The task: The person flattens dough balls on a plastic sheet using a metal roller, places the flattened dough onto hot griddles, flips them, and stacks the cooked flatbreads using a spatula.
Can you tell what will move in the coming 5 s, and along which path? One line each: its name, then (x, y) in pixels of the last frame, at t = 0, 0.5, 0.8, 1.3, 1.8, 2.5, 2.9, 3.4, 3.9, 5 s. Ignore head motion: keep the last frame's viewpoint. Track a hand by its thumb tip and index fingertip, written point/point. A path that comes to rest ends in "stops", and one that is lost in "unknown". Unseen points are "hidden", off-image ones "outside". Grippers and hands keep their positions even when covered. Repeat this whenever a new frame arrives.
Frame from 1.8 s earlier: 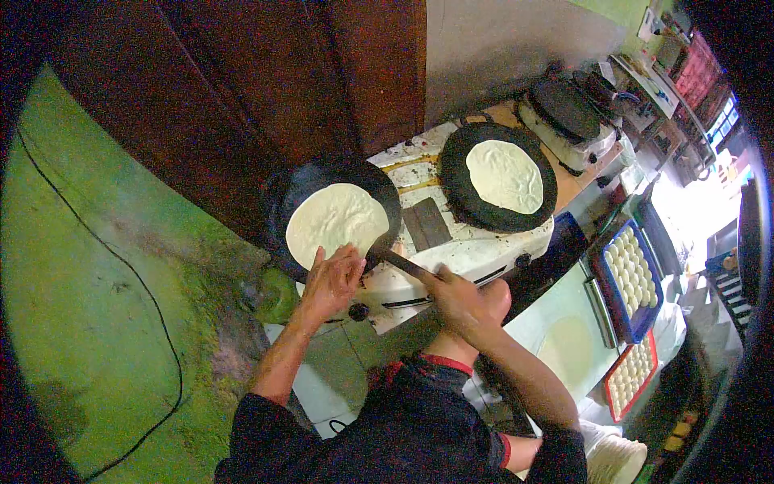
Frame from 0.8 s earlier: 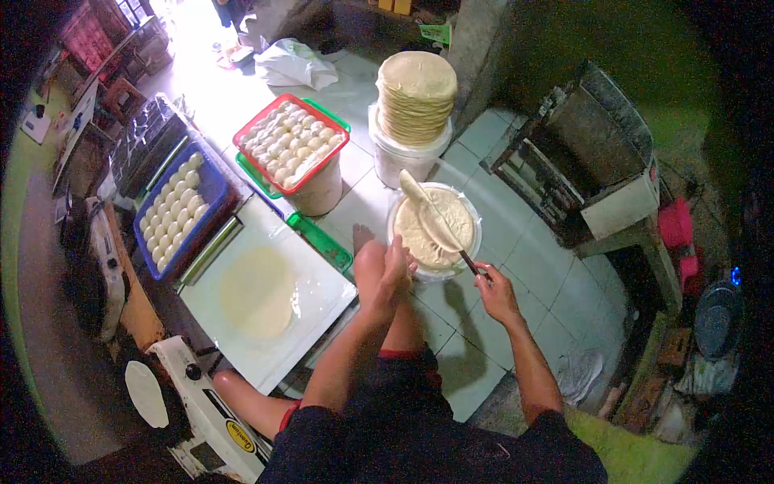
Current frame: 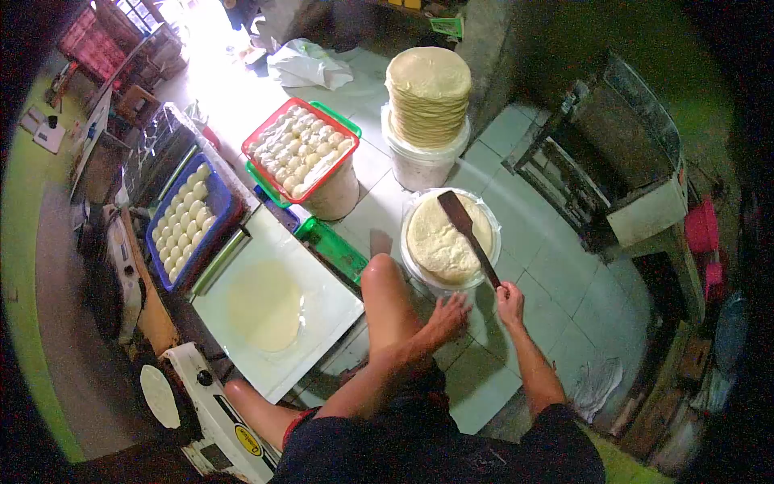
long dark spatula: (470, 238) (444, 241) (410, 275) stops
clear plastic sheet: (273, 305) (273, 305) (270, 295) (227, 275) (200, 254) stops
round flatbread: (264, 306) (264, 306) (264, 306) (264, 306) (270, 307) (241, 450) outside outside stops
left hand: (462, 324)/(469, 306) (293, 364)/(283, 348) (242, 317)/(235, 312) (188, 295)/(177, 284) (233, 313)/(240, 316) (238, 458)/(246, 451) outside outside outside (203, 333)/(178, 333)
right hand: (499, 285)/(501, 283) (464, 277)/(472, 263) (316, 288)/(322, 284) (226, 297)/(229, 299) (246, 295)/(251, 291) (211, 451)/(207, 454) outside outside (200, 393)/(196, 382) (191, 202)/(203, 179)

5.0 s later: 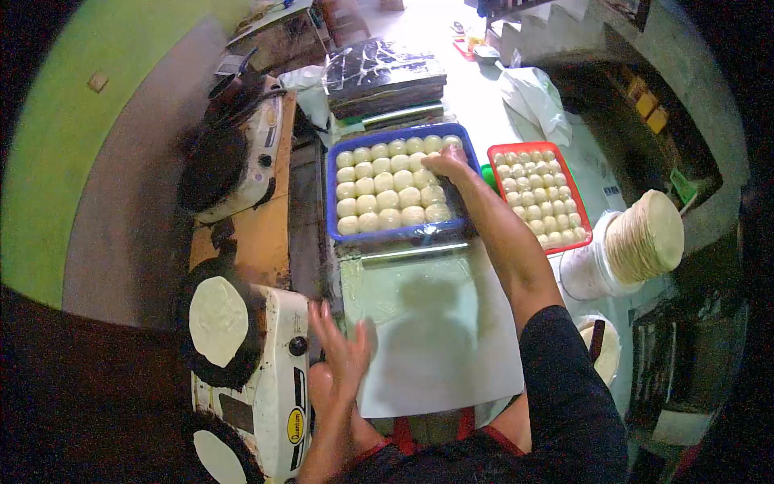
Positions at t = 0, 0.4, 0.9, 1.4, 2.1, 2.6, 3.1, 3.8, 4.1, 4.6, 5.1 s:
metal roller: (414, 253) (414, 253) (414, 253) (414, 253) (419, 332) (418, 314) (427, 324) (436, 322) (433, 313) (434, 332) (430, 308)
clear plastic sheet: (405, 230) (412, 245) (407, 281) (435, 335) (426, 336) (428, 335) (432, 333) (431, 332) stops
piece of pale dough: (438, 165) (457, 230) (422, 348) (431, 335) stops
left hand: (363, 324)/(324, 302) (337, 261)/(333, 259) (353, 304)/(344, 302) (396, 404)/(397, 396) (416, 409)/(419, 404) stops
right hand: (421, 165)/(443, 151) (453, 244)/(449, 222) (383, 358)/(398, 313) (515, 255)/(511, 240) (410, 349)/(393, 331) (405, 333)/(392, 312) (413, 335)/(411, 308) (422, 323)/(424, 316) (418, 317)/(437, 278) (410, 367)/(407, 353) (432, 325)/(414, 308)

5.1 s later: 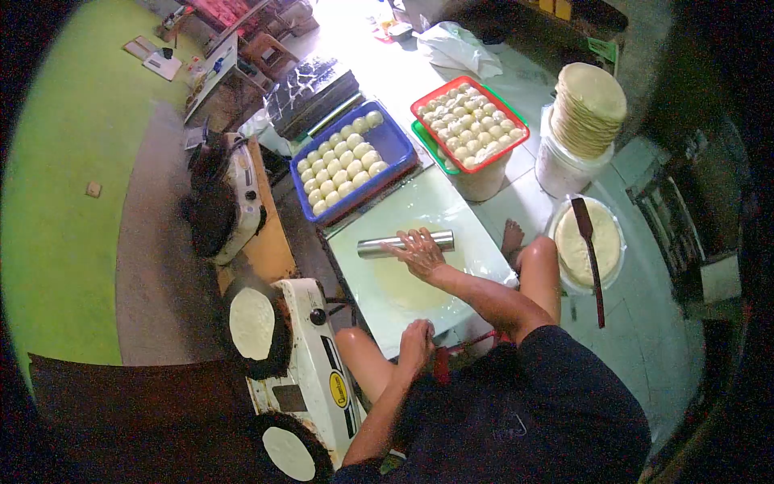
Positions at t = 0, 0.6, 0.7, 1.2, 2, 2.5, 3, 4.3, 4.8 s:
long dark spatula: (593, 258) (593, 258) (593, 258) (589, 256) (593, 250) (283, 346) (256, 340) (279, 308) (436, 245)
metal roller: (405, 244) (385, 201) stops
round flatbread: (252, 323) (252, 323) (252, 323) (252, 323) (252, 323) (252, 323) (245, 338) (251, 325) (394, 224)
left hand: (428, 340)/(428, 333) (423, 249)/(404, 229) (413, 245)/(393, 226) (451, 270)/(456, 247) (412, 314)/(419, 291) (362, 336)/(345, 320) (339, 381)/(324, 371) (257, 352)/(235, 328) (397, 292)/(398, 276)
right hand: (405, 253)/(382, 243) (575, 257)/(597, 231) (586, 290)/(611, 270) (596, 302)/(605, 287) (601, 305)/(609, 289) (330, 336)/(315, 333) (266, 328)/(258, 325) (300, 302)/(290, 301) (471, 264)/(465, 250)

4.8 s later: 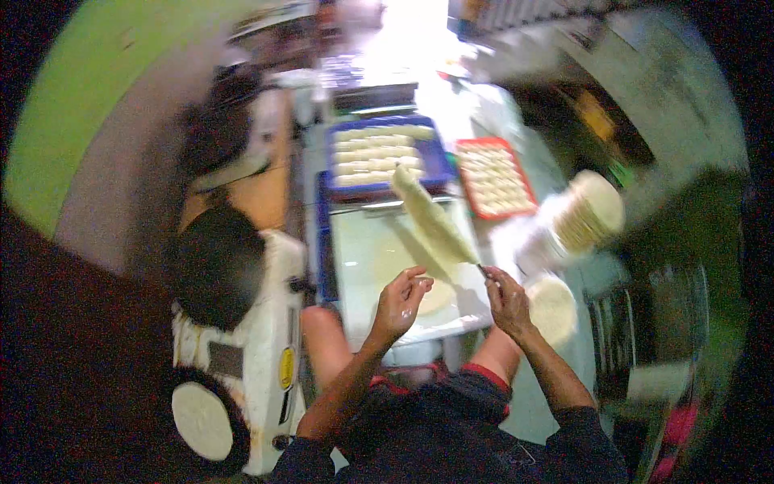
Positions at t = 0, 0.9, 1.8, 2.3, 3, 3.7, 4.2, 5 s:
long dark spatula: (466, 257) (556, 332) (557, 333) (559, 326) (572, 335) (550, 329) stops
clear plastic sheet: (409, 272) (409, 272) (409, 272) (409, 272) (409, 272) (409, 272) (421, 262) (393, 191)
round flatbread: (432, 224) (544, 312) (549, 311) (545, 320) stops
left hand: (423, 282)/(424, 270) (525, 316)/(517, 316) (521, 308)/(520, 317) (523, 362)/(536, 346) (560, 329)/(568, 314) (456, 312)/(458, 291) (398, 240)/(395, 233) (384, 249)/(383, 236)
right hand: (492, 282)/(488, 270) (550, 362)/(558, 356) (554, 360)/(560, 356) (554, 365)/(552, 366) (555, 373)/(553, 375) (531, 344)/(546, 333) (505, 284)/(502, 281) (408, 244)/(402, 233)

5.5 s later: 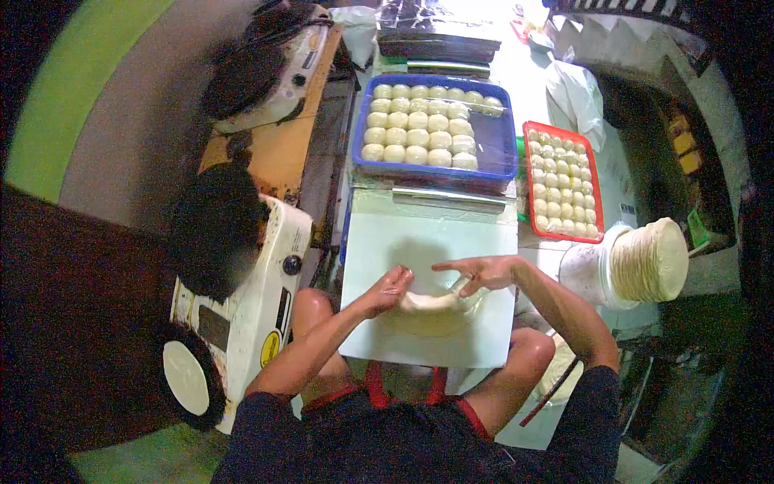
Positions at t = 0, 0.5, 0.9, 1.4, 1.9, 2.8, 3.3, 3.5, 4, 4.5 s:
metal roller: (449, 200) (449, 200) (449, 200) (449, 200) (449, 200) (449, 200) (449, 200) (449, 200) (449, 200) (422, 298)
clear plastic sheet: (435, 175) hidden hidden hidden (432, 173) (440, 177) (427, 205) (436, 205) (431, 282) (430, 276)
piece of pale dough: (435, 309) (270, 313) (180, 217) (214, 230) stops
piece of pale dough: (492, 106) (492, 106) (492, 106) (492, 106) (492, 106) (484, 111) (427, 288) (424, 297) (435, 282) (435, 282)
left hand: (411, 274)/(412, 281) (233, 284)/(244, 288) (178, 247)/(181, 239) (191, 229)/(179, 216) (361, 177)/(356, 194) (368, 196)/(359, 196) (365, 190)/(354, 190) (373, 220)/(360, 219) (386, 348)/(387, 338) (401, 356)/(404, 353)
right hand: (460, 300)/(434, 268) (267, 280)/(236, 242) (203, 221)/(195, 215) (208, 230)/(203, 206) (506, 173)/(503, 169) (478, 116)/(481, 104) (421, 282)/(425, 259) (389, 288)/(415, 248) (512, 223)/(513, 198) (410, 301)/(401, 280)

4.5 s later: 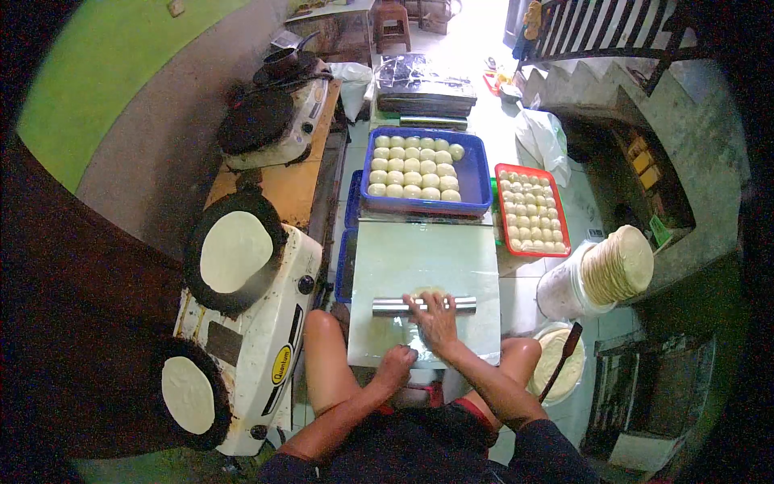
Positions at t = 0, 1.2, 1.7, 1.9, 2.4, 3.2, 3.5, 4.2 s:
long dark spatula: (560, 362) (560, 362) (560, 362) (560, 362) (560, 362) (560, 362) (558, 367) (247, 410)
metal roller: (423, 305) (434, 290) (435, 284) (428, 284) (442, 296) (436, 235) stops
left hand: (407, 362)/(409, 358) (404, 368)/(410, 358) (404, 370)/(410, 359) (402, 367)/(409, 361) (406, 365)/(412, 360) (460, 308)/(461, 279) (461, 311)/(457, 280) (289, 400)/(273, 384)
right hand: (414, 308)/(407, 287) (418, 299)/(418, 280) (427, 278)/(431, 265) (418, 283)/(428, 250) (426, 316)/(420, 302) (545, 325)/(569, 312) (536, 401)/(558, 395) (284, 426)/(262, 420)

